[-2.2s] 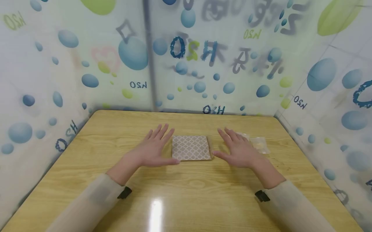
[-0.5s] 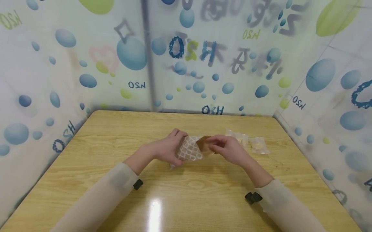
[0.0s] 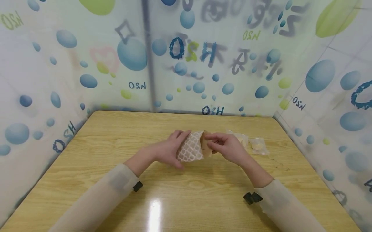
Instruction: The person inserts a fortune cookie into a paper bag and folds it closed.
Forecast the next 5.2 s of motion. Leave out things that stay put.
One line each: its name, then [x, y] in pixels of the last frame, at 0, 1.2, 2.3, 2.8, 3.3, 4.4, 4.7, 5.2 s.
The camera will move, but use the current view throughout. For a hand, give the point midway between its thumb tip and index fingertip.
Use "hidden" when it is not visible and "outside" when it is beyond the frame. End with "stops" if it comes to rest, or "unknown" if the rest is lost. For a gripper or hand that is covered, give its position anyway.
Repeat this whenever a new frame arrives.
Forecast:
patterned brown paper bag: [191, 148] [189, 143] stops
fortune cookie in clear wrapper: [258, 146] [258, 146] [258, 146] [258, 146] [257, 147] [231, 135] [220, 139] [211, 142]
left hand: [184, 148] [180, 146] [176, 144] [175, 144] [175, 144] [175, 143] [176, 143] [178, 145]
right hand: [204, 141] [204, 136] [251, 135] [258, 139] [254, 145] [229, 135] [220, 138] [210, 140]

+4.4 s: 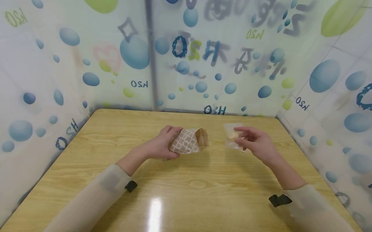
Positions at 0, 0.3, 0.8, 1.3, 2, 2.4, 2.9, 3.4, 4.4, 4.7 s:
fortune cookie in clear wrapper: [234, 135] [223, 139] [213, 141] [209, 141] [206, 139] [207, 139] hidden hidden hidden hidden
right hand: [232, 135] [222, 137] [212, 139] [208, 141] [210, 138] [206, 141] [208, 143] [235, 140] [240, 140] [241, 141]

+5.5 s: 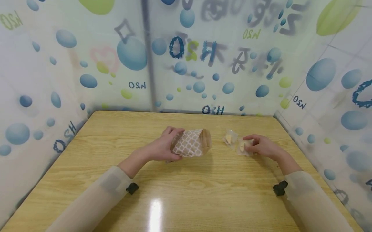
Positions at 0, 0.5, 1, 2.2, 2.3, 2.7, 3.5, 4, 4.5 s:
fortune cookie in clear wrapper: [244, 146] [243, 145] [231, 140] [208, 142] [209, 142] [206, 141] hidden hidden hidden
right hand: [241, 144] [241, 140] [231, 138] [207, 140] [205, 140] [208, 139] [203, 142] [213, 139] [229, 137]

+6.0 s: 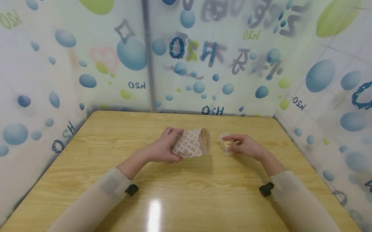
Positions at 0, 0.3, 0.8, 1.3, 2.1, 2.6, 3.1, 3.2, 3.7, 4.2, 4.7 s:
fortune cookie in clear wrapper: [227, 144] [227, 142] [226, 138] [214, 140] [208, 140] [206, 138] stops
right hand: [223, 144] [222, 141] [223, 137] [212, 140] [204, 141] [209, 136] [206, 140] [204, 141] [207, 136] [205, 137] [203, 139]

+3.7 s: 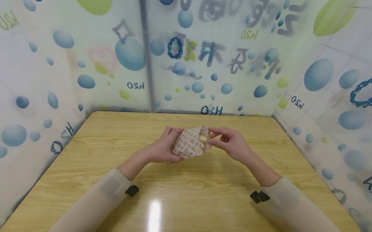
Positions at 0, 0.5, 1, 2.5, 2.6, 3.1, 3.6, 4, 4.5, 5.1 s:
fortune cookie in clear wrapper: [204, 139] [204, 139] [204, 139] [198, 132] [199, 132] [200, 134] [200, 136] [199, 136] [199, 138] hidden
left hand: [180, 144] [181, 144] [182, 145] [187, 138] [187, 138] [183, 131] [186, 135] [186, 137] [187, 139] [188, 141]

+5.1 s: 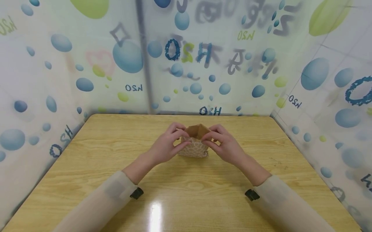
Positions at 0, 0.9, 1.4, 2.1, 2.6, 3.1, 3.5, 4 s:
patterned brown paper bag: [195, 144] [194, 145] [194, 151] [195, 153] stops
left hand: [186, 142] [184, 131] [184, 132] [185, 139] [184, 141] [184, 141] [183, 144] [182, 143]

